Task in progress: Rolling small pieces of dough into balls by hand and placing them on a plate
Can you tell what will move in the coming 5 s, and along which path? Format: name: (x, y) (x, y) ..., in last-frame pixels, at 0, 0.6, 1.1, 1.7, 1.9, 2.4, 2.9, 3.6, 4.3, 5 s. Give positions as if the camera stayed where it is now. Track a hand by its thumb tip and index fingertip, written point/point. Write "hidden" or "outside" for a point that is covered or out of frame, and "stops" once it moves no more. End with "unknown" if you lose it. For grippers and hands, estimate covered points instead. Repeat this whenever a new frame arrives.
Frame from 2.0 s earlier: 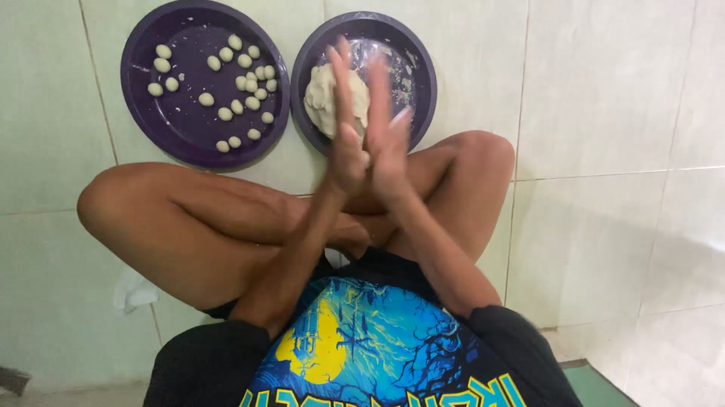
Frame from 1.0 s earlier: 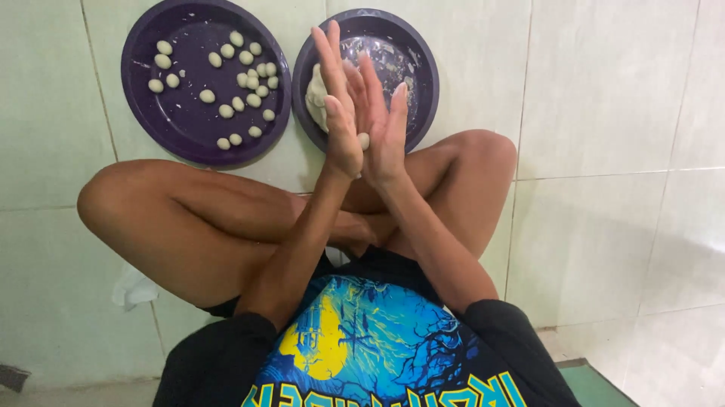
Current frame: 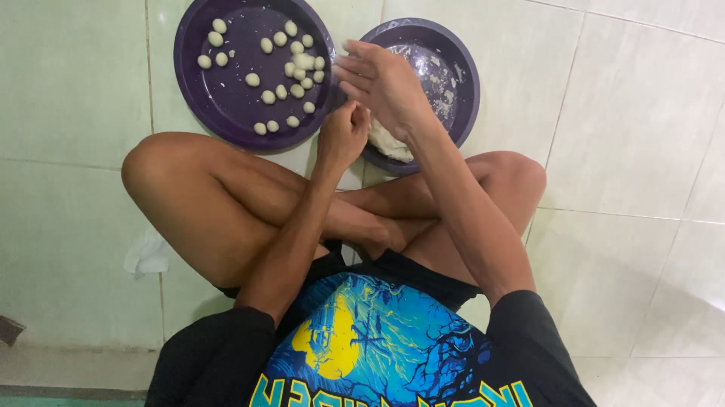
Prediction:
small dough ball: (302, 61) (248, 40) stops
small piece of dough: hidden hidden hidden (418, 107) (423, 98) (403, 117) (400, 118) (397, 121) stops
left hand: (366, 115)/(364, 119) (377, 119)/(392, 92) (394, 154)/(403, 117) (396, 148)/(403, 117) (401, 136)/(405, 109) (397, 122)/(401, 97) (402, 133)/(405, 108) (397, 123)/(402, 113) (396, 125)/(394, 122) (394, 126)/(393, 114)
right hand: (370, 53)/(348, 45) (394, 156)/(397, 117) (405, 139)/(406, 142) (417, 116)/(414, 110) (424, 96)/(426, 101) (408, 118)/(402, 105) (401, 120)/(402, 112) (401, 119)/(402, 116) (397, 121)/(397, 115) (398, 120)/(402, 111)

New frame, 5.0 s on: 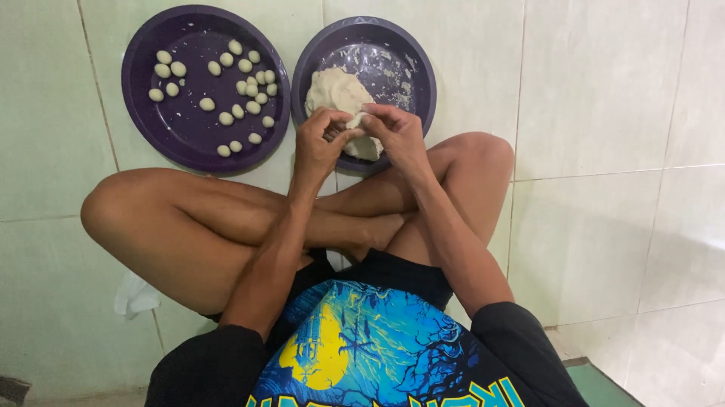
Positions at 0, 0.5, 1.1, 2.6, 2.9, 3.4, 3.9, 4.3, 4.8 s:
left hand: (356, 125)/(353, 112) (360, 125)/(356, 107) (366, 133)/(352, 120) (376, 127)/(369, 51) (377, 128)/(371, 48) (385, 141)/(371, 59) (362, 115)/(366, 48) (390, 120)/(375, 63) (352, 97)/(353, 46)
right hand: (361, 117)/(364, 106) (366, 121)/(359, 105) (361, 120)/(359, 115) (391, 108)/(373, 84) (398, 98)/(380, 73) (408, 87)/(390, 61) (397, 94)/(381, 65) (406, 80)/(388, 49) (407, 82)/(391, 42)

